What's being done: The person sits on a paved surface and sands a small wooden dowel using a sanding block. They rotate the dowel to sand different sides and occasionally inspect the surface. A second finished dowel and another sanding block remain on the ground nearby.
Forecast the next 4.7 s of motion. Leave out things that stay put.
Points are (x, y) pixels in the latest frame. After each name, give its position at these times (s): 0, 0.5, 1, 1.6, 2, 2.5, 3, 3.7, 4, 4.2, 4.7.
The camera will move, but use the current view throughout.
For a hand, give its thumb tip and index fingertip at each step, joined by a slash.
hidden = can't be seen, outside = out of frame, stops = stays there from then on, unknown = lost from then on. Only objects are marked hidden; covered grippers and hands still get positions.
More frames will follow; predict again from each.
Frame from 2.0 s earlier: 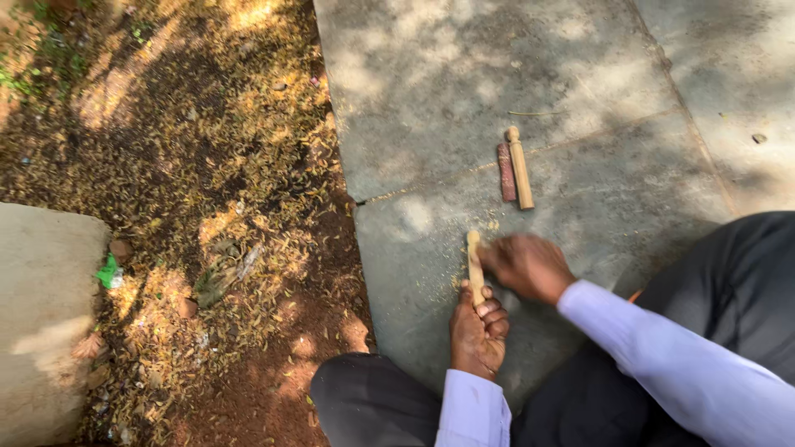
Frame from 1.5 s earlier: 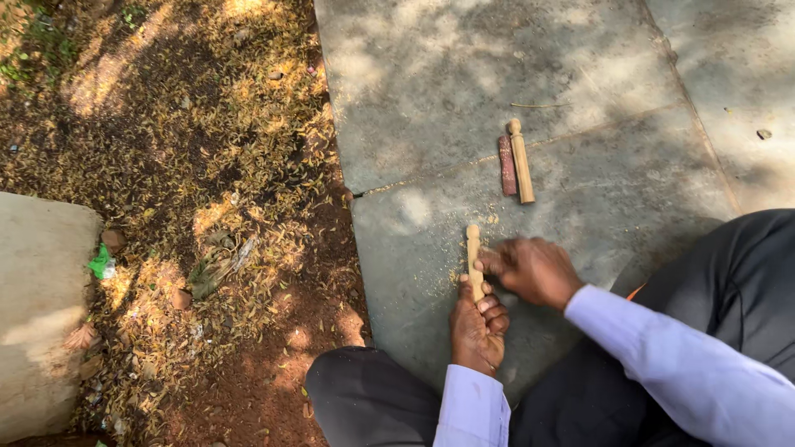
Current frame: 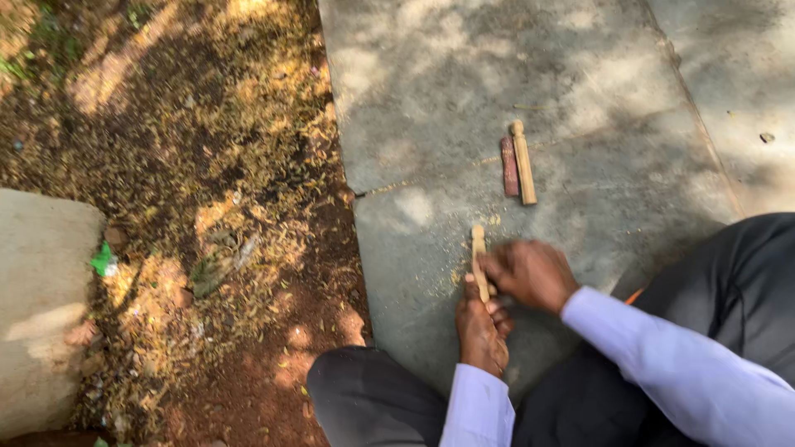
small piece of sandpaper: hidden (483, 224) (482, 230) hidden hidden hidden (491, 253) (490, 260) (484, 229) hidden hidden
right hand: (474, 250)/(489, 260) (482, 244)/(510, 258) (478, 241)/(505, 259) (483, 244)/(501, 262) (481, 241)/(508, 262) (480, 244)/(501, 260) (479, 248)/(502, 264) (479, 260)/(498, 271) (479, 234)/(509, 252) (476, 248)/(497, 265) (480, 248)/(497, 262)

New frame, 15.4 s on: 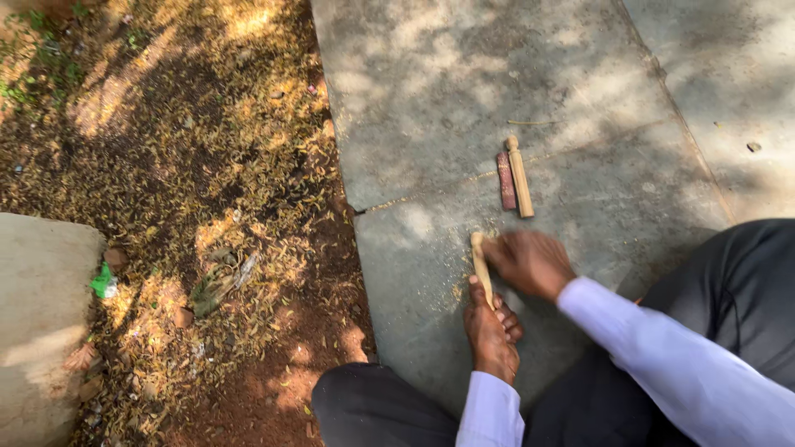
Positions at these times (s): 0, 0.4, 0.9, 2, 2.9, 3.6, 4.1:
small piece of sandpaper: hidden hidden hidden hidden (484, 234) (483, 229) (494, 255)

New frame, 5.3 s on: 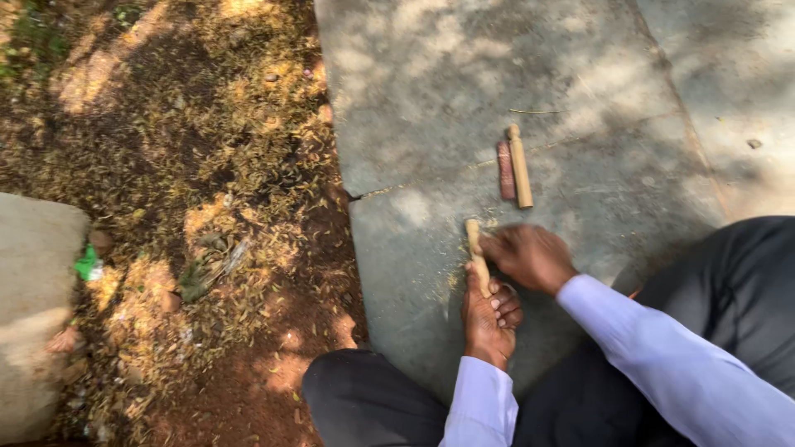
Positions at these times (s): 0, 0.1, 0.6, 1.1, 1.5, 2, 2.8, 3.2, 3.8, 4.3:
right hand: (479, 242)/(500, 257) (477, 239)/(500, 254) (482, 240)/(505, 258) (486, 240)/(505, 261) (485, 241)/(512, 261) (483, 239)/(509, 251) (485, 233)/(505, 247) (484, 239)/(500, 253) (482, 236)/(497, 249) (486, 227)/(503, 235)

